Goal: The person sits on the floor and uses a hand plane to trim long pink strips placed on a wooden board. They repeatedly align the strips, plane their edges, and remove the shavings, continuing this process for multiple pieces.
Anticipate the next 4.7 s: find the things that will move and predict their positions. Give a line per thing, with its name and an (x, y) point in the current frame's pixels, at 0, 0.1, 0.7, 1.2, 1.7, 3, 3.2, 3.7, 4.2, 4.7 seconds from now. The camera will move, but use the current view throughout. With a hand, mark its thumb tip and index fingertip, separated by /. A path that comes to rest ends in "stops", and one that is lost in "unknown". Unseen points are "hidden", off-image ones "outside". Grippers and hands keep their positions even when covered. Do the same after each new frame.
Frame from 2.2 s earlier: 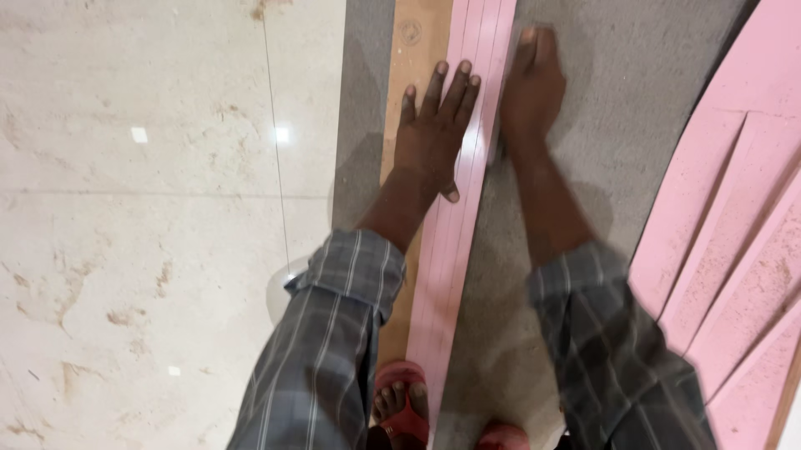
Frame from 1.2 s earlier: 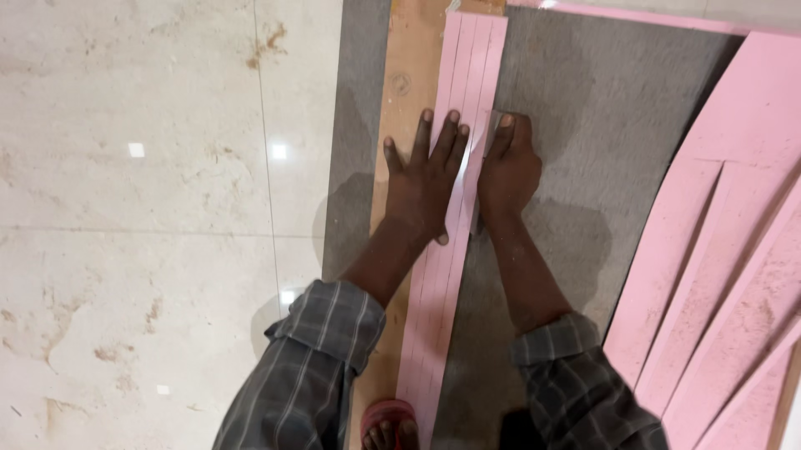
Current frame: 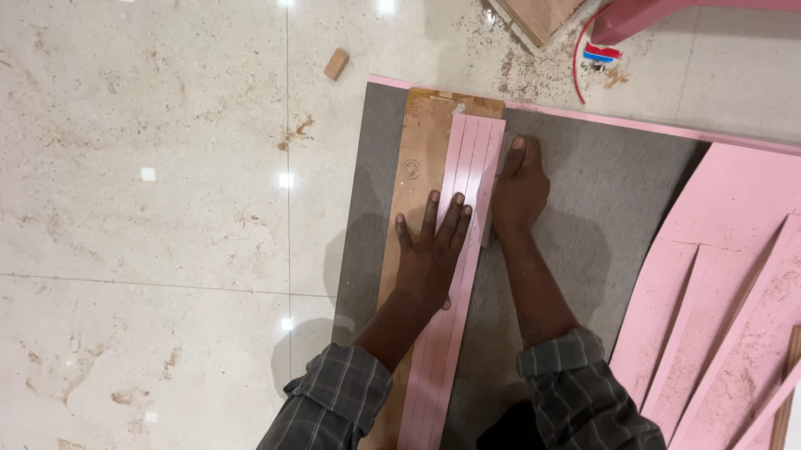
long pink scored laminate strip: (433, 375) (433, 372) (429, 390) (422, 432) (434, 446) (378, 359) stops
metal hand plane with red handles: (497, 190) (498, 184) (499, 181) (462, 362) (470, 362) outside outside outside outside outside
left hand: (444, 306)/(465, 210) (444, 307)/(465, 211) (443, 302)/(462, 204) (444, 297)/(453, 220) (433, 309)/(431, 258) (447, 278)/(450, 224) (447, 274)/(449, 219) (462, 300)/(471, 259) (432, 373)/(441, 358) (441, 403)/(446, 400)
right hand: (519, 141)/(515, 140) (522, 129)/(520, 128) (519, 131)/(521, 127) (468, 333)/(469, 318) (456, 349)/(456, 337) outside outside/(381, 448) outside outside outside

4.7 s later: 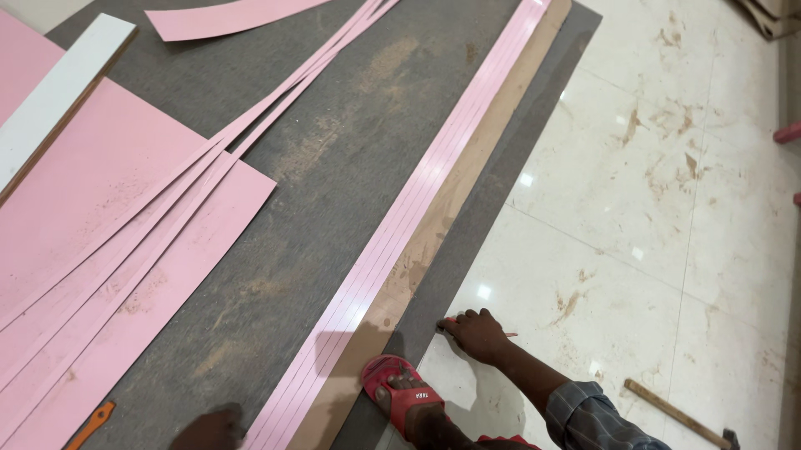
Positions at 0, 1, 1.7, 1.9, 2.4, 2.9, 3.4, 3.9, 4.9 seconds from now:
long pink scored laminate strip: (369, 273) (308, 383) (317, 396) (313, 402) (315, 407) (308, 413) (288, 423) (320, 364) (294, 401)
metal hand plane with red handles: (473, 329) (470, 349) stops
left hand: (235, 437)/(237, 423) outside outside outside outside outside outside outside outside
right hand: (452, 334)/(442, 324) (351, 331)/(331, 319) (353, 328)/(351, 325) (355, 324)/(353, 322) (372, 307)/(373, 306) (376, 299)/(375, 298) (367, 308)/(341, 293) (369, 307)/(345, 288) (400, 292)/(380, 277)

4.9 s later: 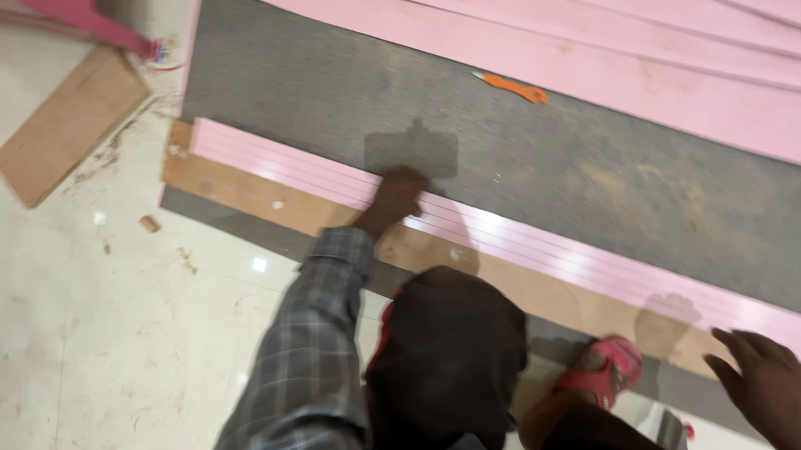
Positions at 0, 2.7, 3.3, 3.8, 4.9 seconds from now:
long pink scored laminate strip: (538, 247) (661, 295) (647, 293) (591, 271) (587, 281)
left hand: (424, 215)/(420, 195) (375, 177)/(391, 153) (323, 200)/(337, 186) (309, 204)/(324, 189) (345, 163)/(347, 157)
right hand: (712, 357)/(722, 329) (571, 298)/(565, 265) (629, 394)/(653, 364) (543, 289)/(552, 264) (382, 205)/(383, 178)

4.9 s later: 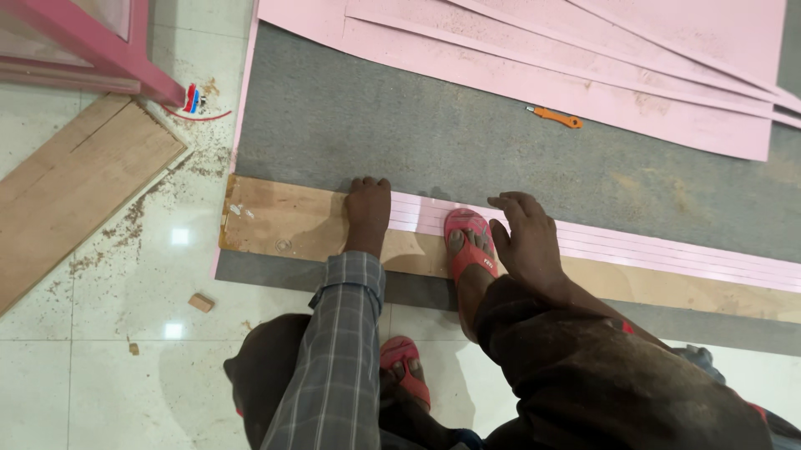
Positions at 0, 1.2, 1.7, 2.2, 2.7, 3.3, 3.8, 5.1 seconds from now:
long pink scored laminate strip: (638, 256) (583, 237) (572, 235) (577, 233) (586, 236) (616, 243) (619, 243) (635, 252)
left hand: (381, 194)/(379, 188) (369, 205)/(372, 192) (372, 213)/(372, 204) (372, 215)/(370, 207) (370, 217)/(369, 203) (415, 227)/(417, 219) (437, 227)/(432, 218) (492, 238)/(494, 236)
right hand: (495, 225)/(495, 201) (406, 213)/(399, 196) (389, 216)/(394, 210) (388, 216)/(395, 209) (403, 210)/(402, 204) (447, 225)/(453, 219) (476, 228)/(479, 221) (523, 243)/(532, 240)

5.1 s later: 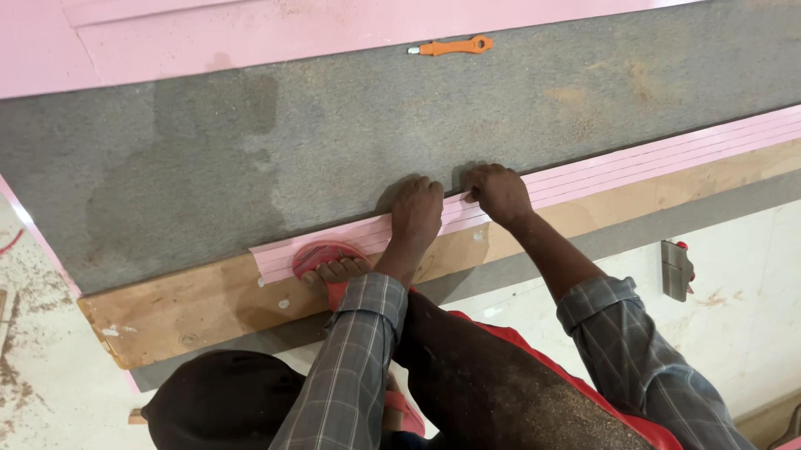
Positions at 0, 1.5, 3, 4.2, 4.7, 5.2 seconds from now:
long pink scored laminate strip: (595, 174) (652, 181) (596, 158) (571, 175) (582, 173) (587, 171)
left hand: (432, 201)/(434, 199) (423, 199)/(413, 172) (378, 216)/(375, 196) (409, 206)/(405, 196) (466, 192)/(461, 178) (473, 190)/(469, 179)
right hand: (468, 196)/(477, 190) (535, 166)/(535, 147) (519, 158)/(522, 140) (464, 189)/(472, 180) (503, 179)/(506, 169) (508, 180)/(512, 168)

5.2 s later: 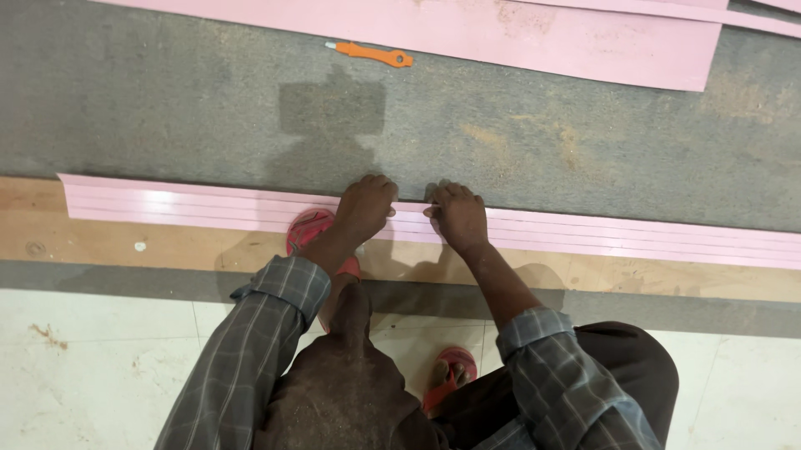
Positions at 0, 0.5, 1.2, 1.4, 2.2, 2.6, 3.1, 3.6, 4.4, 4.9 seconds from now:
long pink scored laminate strip: (507, 229) (539, 231) (524, 231) (517, 232) (501, 226) (422, 211) (443, 216) (442, 203) (453, 222) (455, 226)
left hand: (392, 211)/(390, 198) (435, 215)/(434, 205) (462, 221)/(462, 206) (460, 219)/(461, 209) (446, 191)/(445, 193) (376, 179)/(380, 176) (314, 175)/(315, 170) (384, 193)/(377, 178) (400, 213)/(399, 200) (399, 216)/(397, 205)
right hand: (429, 213)/(437, 203) (481, 216)/(487, 208) (523, 221)/(525, 209) (520, 216)/(523, 214) (522, 213)/(528, 201) (466, 198)/(473, 189) (483, 208)/(493, 190) (470, 207)/(483, 183) (479, 219)/(492, 212) (474, 216)/(482, 210)

